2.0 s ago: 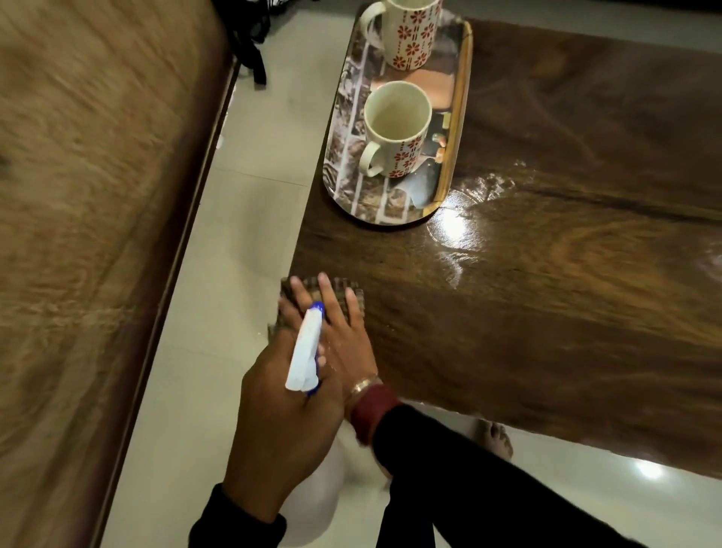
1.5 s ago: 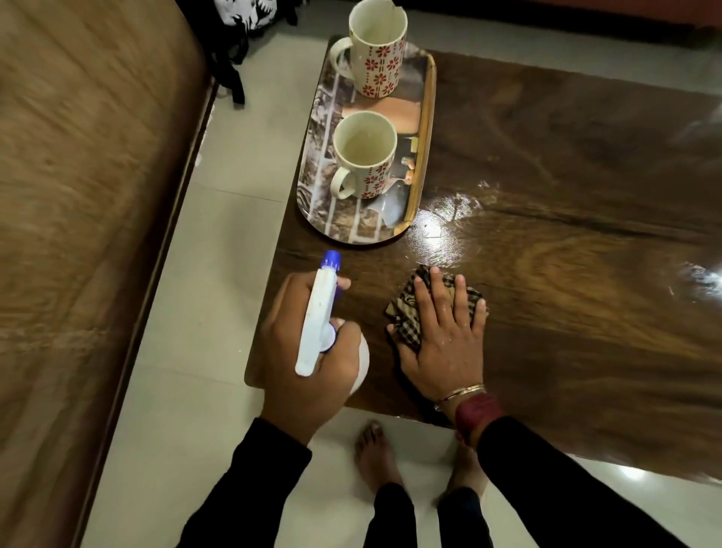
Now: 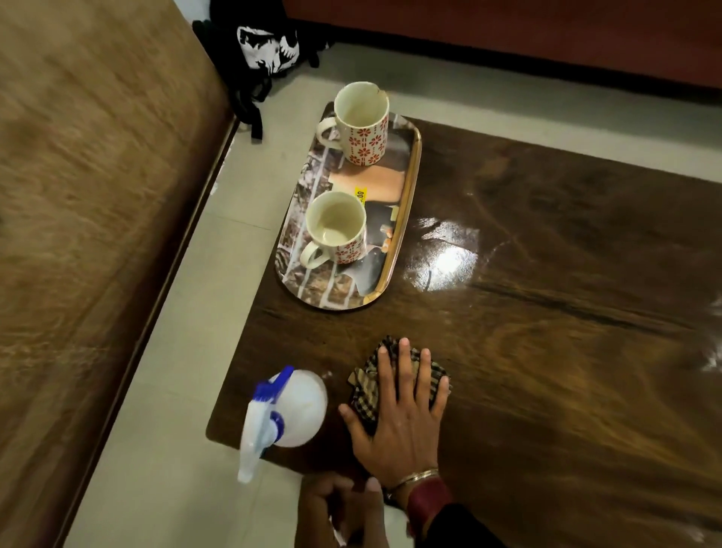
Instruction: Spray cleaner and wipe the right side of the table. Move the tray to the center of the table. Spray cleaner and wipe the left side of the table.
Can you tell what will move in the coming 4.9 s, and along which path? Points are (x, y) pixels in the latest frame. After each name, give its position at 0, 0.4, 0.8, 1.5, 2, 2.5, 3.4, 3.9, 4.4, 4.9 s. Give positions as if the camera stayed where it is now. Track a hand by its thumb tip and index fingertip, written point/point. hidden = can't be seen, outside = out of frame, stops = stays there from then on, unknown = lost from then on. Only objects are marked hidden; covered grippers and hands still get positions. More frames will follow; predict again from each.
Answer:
white spray bottle with blue nozzle: (284, 414) (284, 414) (284, 414) (284, 414) (284, 414) (284, 414) (284, 414) (284, 414) (300, 375) (317, 357)
checkered cloth: (395, 382) (420, 394) (420, 394) (420, 394) (420, 394) (420, 394) (420, 394) (399, 377) (424, 277) (434, 218)
printed serving tray: (350, 209) (350, 209) (352, 211) (432, 230) (594, 308) (602, 327) (629, 329) stops
white mug with red flowers: (336, 227) (336, 227) (336, 227) (415, 229) (612, 294) (623, 314) (648, 324) stops
white mug with red flowers, chipped rim: (361, 122) (361, 122) (361, 122) (501, 139) outside outside outside stops
left hand: (385, 479)/(354, 489) (357, 315)/(343, 316) (335, 302)/(321, 305) (374, 298)/(355, 287) (514, 304)/(509, 278) (543, 314)/(536, 290) (436, 353)/(419, 329) (317, 445)/(237, 369) (304, 356)/(312, 335) (316, 327)/(310, 328)
right hand: (346, 405)/(386, 351) (426, 318)/(433, 268) (405, 111)/(408, 110) (536, 155)/(530, 158) outside outside (483, 391)/(490, 375) (353, 420)/(359, 363) (391, 288)/(417, 241) (418, 235)/(425, 186)

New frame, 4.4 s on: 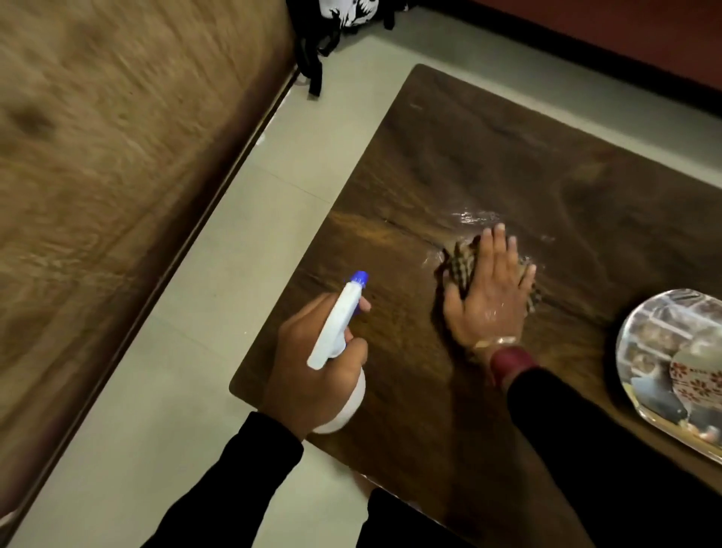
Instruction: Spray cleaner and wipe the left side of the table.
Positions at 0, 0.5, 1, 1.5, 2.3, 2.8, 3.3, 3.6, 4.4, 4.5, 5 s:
white spray bottle with blue nozzle: (338, 350) (357, 334) (356, 293) (362, 277) (371, 318) (354, 336) (374, 357) (376, 363) (383, 340) (383, 333) (353, 340)
checkered cloth: (485, 275) (508, 213) (490, 257) (432, 270) (451, 112) (375, 276) (489, 156) (552, 222) (547, 331) (543, 336) (481, 390)
left hand: (355, 332)/(371, 313) (371, 304)/(364, 304) (372, 257)/(366, 259) (378, 246)/(381, 250) (390, 210)/(378, 221) (400, 198)/(373, 234) (408, 246)/(402, 237) (420, 256)/(409, 241) (440, 313)/(441, 293) (433, 314)/(444, 285) (382, 325)/(378, 307)
right hand: (448, 280)/(485, 235) (487, 229)/(505, 177) (471, 290)/(468, 227) (415, 316)/(393, 253) (433, 134)/(434, 90) (357, 278)/(344, 266) (465, 186)/(465, 138) (527, 250)/(531, 198) (502, 347)/(529, 297) (491, 352)/(520, 301) (422, 391)/(458, 352)

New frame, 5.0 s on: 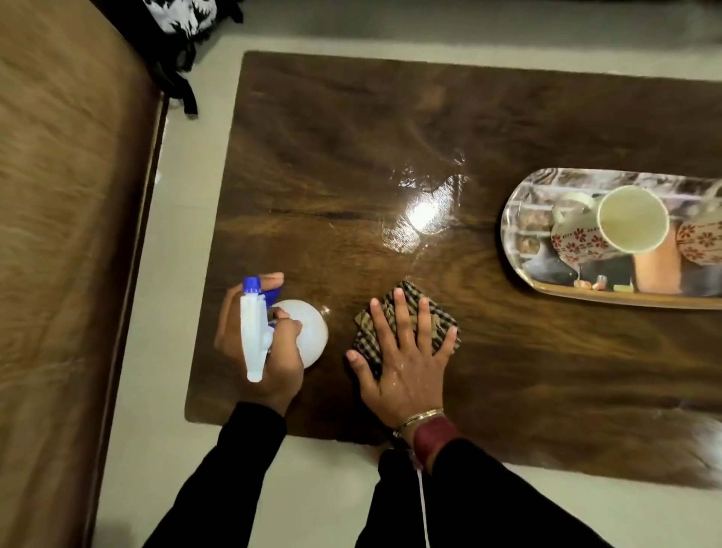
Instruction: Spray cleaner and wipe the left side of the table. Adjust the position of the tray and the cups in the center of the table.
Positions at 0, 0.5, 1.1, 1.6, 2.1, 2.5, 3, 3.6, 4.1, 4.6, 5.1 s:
white spray bottle with blue nozzle: (280, 331) (287, 342) (273, 349) stops
white mug with red flowers: (615, 225) (615, 225) (615, 225) (615, 225) (626, 223) (602, 226) (604, 227) (592, 228) (587, 229) (574, 233) (574, 233)
white mug with red flowers, chipped rim: (702, 238) (702, 238) (702, 238) (702, 238) (707, 248) (709, 254) (716, 250) outside outside outside outside
left hand: (284, 307)/(275, 293) (326, 331)/(256, 309) (457, 410)/(425, 414) (631, 277)/(629, 174) outside/(596, 186) (656, 249)/(604, 182) (651, 261)/(602, 162) (622, 263)/(597, 167) (606, 262)/(597, 166) (559, 278)/(550, 193) (513, 217)/(502, 238)
right hand: (354, 349)/(377, 302) (354, 351)/(389, 299) (505, 341)/(523, 312) outside outside outside outside (721, 235)/outside (721, 235)/outside outside outside

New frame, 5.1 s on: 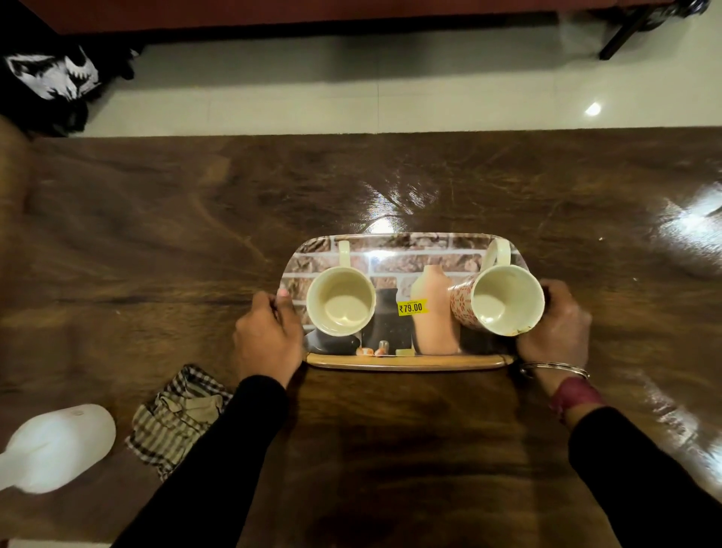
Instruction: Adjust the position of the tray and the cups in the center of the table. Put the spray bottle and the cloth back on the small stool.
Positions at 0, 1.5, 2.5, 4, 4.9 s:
printed serving tray: (406, 302) (416, 327) (416, 333) (407, 338) (409, 338)
white mug with red flowers: (341, 302) (349, 333) (349, 339) (341, 348) (341, 348)
white mug with red flowers, chipped rim: (501, 301) (511, 330) (509, 335) (506, 327) (506, 327)
left hand: (280, 292)/(279, 311) (291, 317)/(287, 341) (289, 326)/(285, 348) (350, 397)/(288, 328) (50, 477)/outside
right hand: (527, 297)/(531, 289) (533, 323)/(537, 317) (529, 328)/(535, 325) (452, 411)/(506, 384) (137, 484)/(161, 386)

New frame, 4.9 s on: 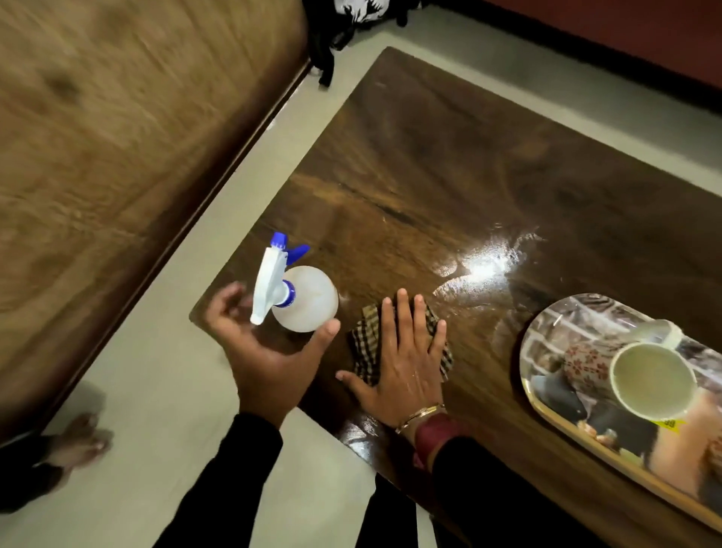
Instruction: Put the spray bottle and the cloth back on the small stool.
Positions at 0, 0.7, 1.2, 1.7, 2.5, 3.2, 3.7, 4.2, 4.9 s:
white spray bottle with blue nozzle: (293, 294) (303, 310) (366, 299) (605, 256) hidden hidden hidden outside outside
checkered cloth: (399, 342) (401, 339) (565, 344) hidden hidden hidden hidden outside outside
left hand: (331, 326)/(252, 292) (312, 287)/(316, 271) unknown
right hand: (341, 369)/(391, 303) (384, 328)/(386, 299) unknown

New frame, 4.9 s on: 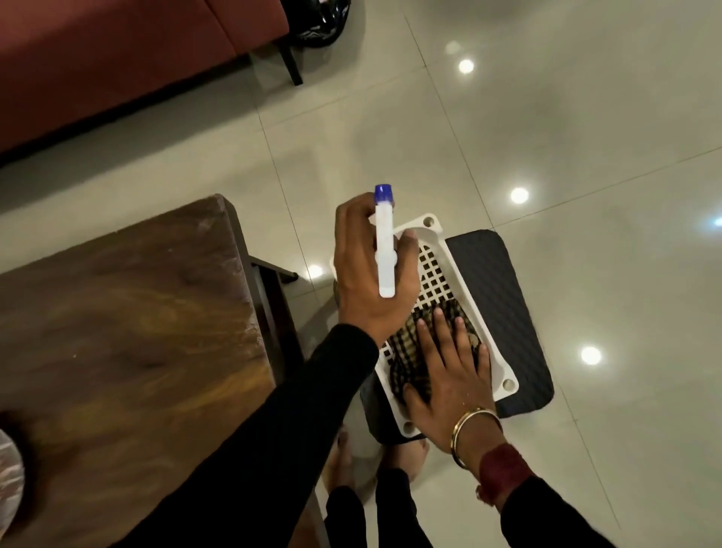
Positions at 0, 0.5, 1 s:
white spray bottle with blue nozzle: (384, 258) (401, 273) (412, 269)
left hand: (405, 235)/(387, 208) (418, 255)/(399, 229) (437, 258)/(409, 226)
right hand: (407, 387)/(424, 320) (399, 387)/(427, 333) (391, 382)/(423, 328)

